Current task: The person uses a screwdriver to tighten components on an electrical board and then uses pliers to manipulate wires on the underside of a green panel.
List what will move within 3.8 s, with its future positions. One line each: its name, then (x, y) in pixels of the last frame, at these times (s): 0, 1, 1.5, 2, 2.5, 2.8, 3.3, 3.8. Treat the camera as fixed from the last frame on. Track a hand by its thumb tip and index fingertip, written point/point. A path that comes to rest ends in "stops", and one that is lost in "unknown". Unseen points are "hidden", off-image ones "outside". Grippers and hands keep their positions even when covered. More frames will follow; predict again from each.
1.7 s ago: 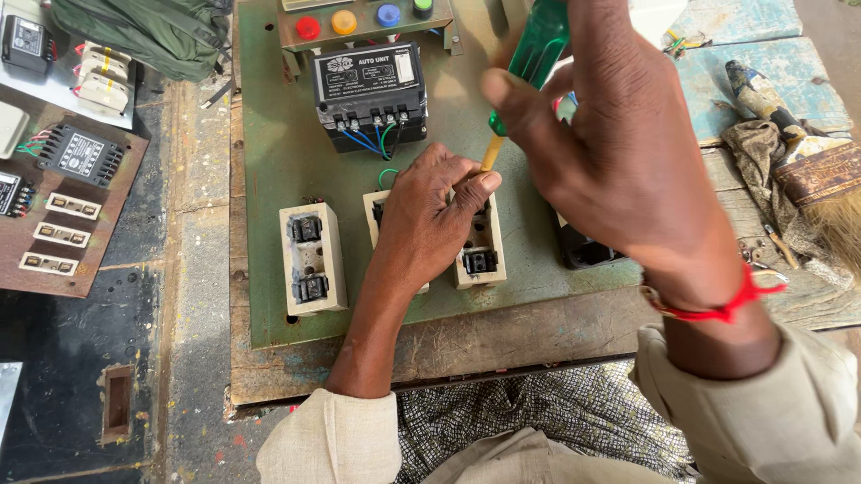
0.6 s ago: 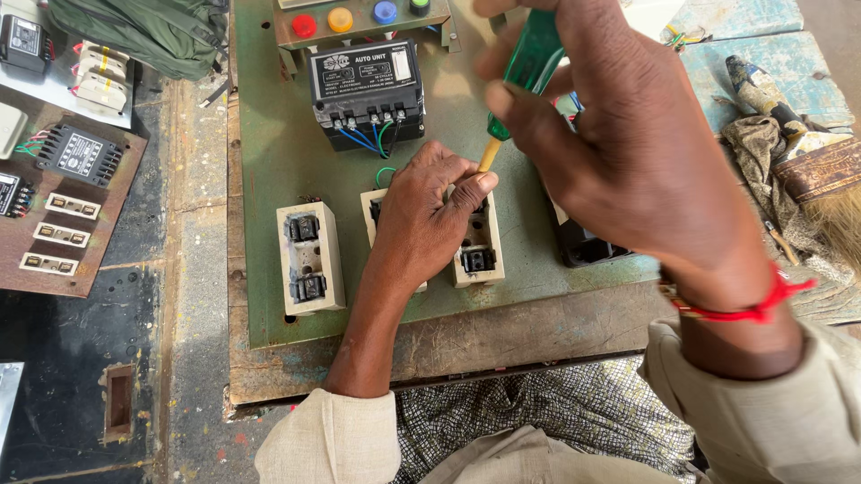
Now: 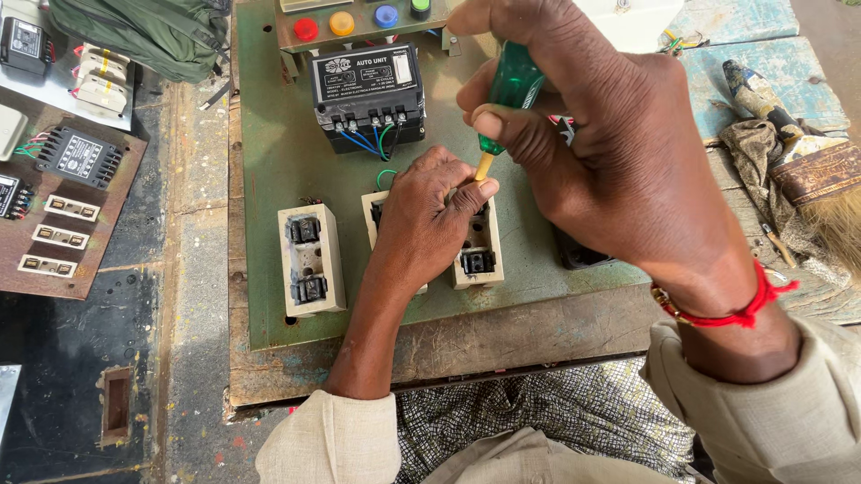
green-handled screwdriver: (503, 108) (503, 107) (501, 53) (796, 69) (736, 163) (756, 186) stops
green metal electrical panel: (451, 144) (451, 144) (451, 144) (451, 144) (451, 144) (451, 144) (468, 147) (466, 142)
left hand: (499, 181)/(479, 181) (495, 182)/(478, 175) (479, 175)/(473, 179) (707, 240)/(687, 195) (616, 278)/(626, 202) (541, 304)/(539, 224) (479, 292)/(462, 248) (493, 330)/(478, 263)
right hand: (485, 110)/(480, 20) outside/(511, 99) (454, 39)/(445, 61) (746, 88)/(745, 60) (737, 178)/(739, 138) (669, 219)/(716, 159) (549, 268)/(657, 185) (564, 254)/(654, 186)

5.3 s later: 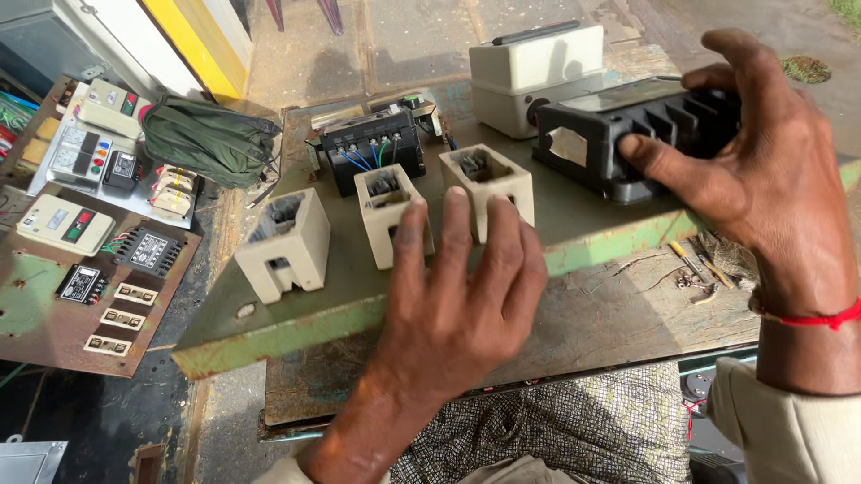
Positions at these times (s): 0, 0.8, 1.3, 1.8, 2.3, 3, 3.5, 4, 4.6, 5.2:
green metal electrical panel: (464, 181) (476, 82) (452, 43) (451, 50) stops
pink-handled pliers: hidden (467, 228) (478, 164) (470, 98) (476, 100) (479, 96) (470, 104) (469, 112) stops
left hand: (530, 244)/(515, 224) (463, 32)/(466, 34) (386, 6)/outside (396, 5)/outside outside (398, 3)/outside (401, 5)/outside stops
right hand: (628, 151)/(714, 50) (467, 252)/(492, 228) (473, 215)/(447, 190) (490, 162)/(427, 129) (481, 153)/(433, 130) (501, 144)/(436, 122) (494, 147)/(430, 124) (461, 155)/(434, 132) (460, 163)/(445, 135) (459, 167)/(451, 139)

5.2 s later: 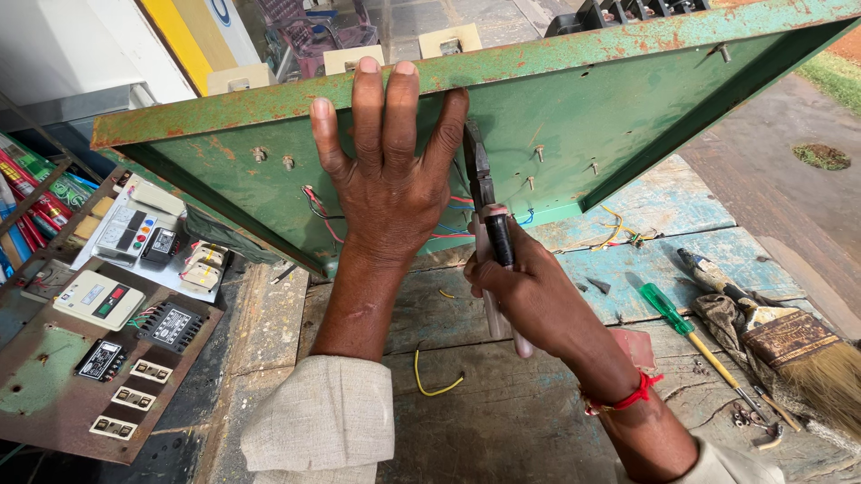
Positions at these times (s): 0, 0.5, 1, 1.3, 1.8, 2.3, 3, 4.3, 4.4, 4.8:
right hand: (483, 271)/(473, 242) (512, 255)/(450, 227) (497, 264)/(447, 231) (509, 258)/(455, 225) (514, 254)/(447, 228) (477, 266)/(459, 228) (478, 262)/(457, 236) (477, 262)/(456, 238) (491, 257)/(449, 219) (484, 254)/(457, 234)

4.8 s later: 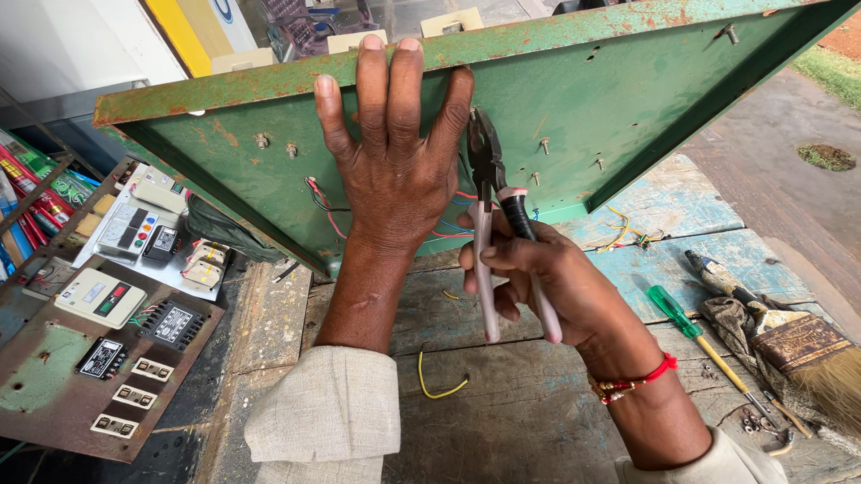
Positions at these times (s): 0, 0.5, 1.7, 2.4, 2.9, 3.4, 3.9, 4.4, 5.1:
right hand: (488, 250)/(461, 230) (500, 256)/(459, 217) (507, 257)/(457, 237) (487, 265)/(465, 238) (525, 259)/(457, 213) (513, 263)/(470, 218) (496, 265)/(463, 230) (486, 258)/(463, 237) (513, 256)/(457, 214)

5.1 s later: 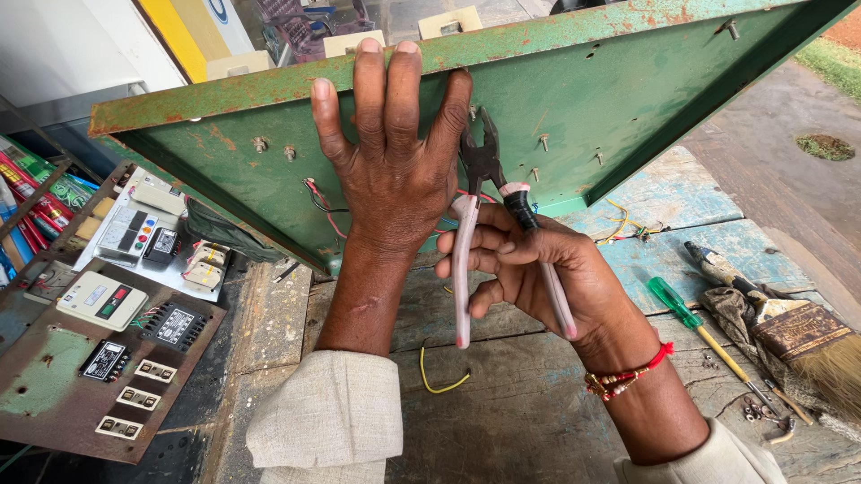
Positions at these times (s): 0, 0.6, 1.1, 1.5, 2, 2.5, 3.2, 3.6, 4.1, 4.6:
left hand: (433, 116)/(454, 78) (431, 115)/(453, 77) (418, 120)/(431, 130) (416, 114)/(423, 115) (416, 117)/(425, 110) (416, 118)/(425, 114) (416, 116)/(425, 112) stops
right hand: (511, 251)/(455, 209) (493, 261)/(466, 235) (525, 246)/(455, 208) (503, 250)/(456, 208) (494, 253)/(471, 213) (515, 250)/(459, 207) (496, 248)/(464, 216) (508, 240)/(460, 204) (504, 247)/(462, 211) (491, 255)/(487, 230)

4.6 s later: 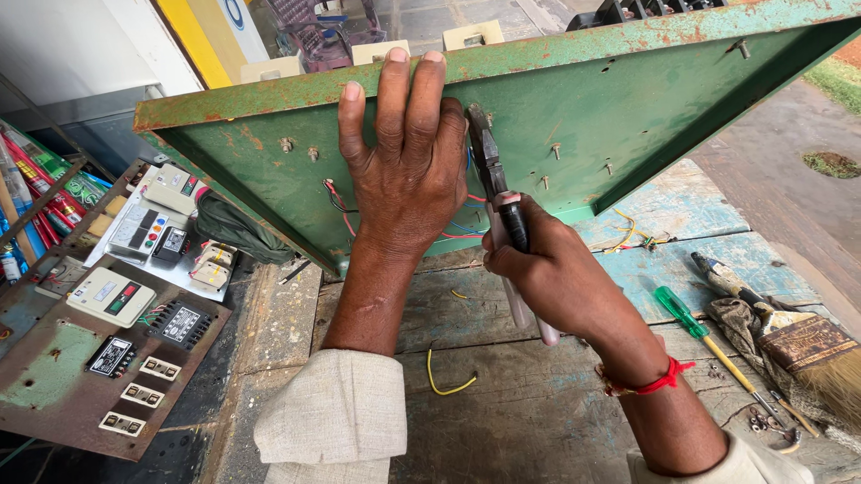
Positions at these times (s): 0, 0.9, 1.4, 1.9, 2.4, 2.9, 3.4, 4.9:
right hand: (500, 259)/(495, 235) (514, 245)/(473, 209) (519, 246)/(474, 208) (522, 242)/(466, 208) (519, 249)/(472, 215) (494, 258)/(484, 224) (494, 258)/(495, 224) (520, 238)/(475, 211)

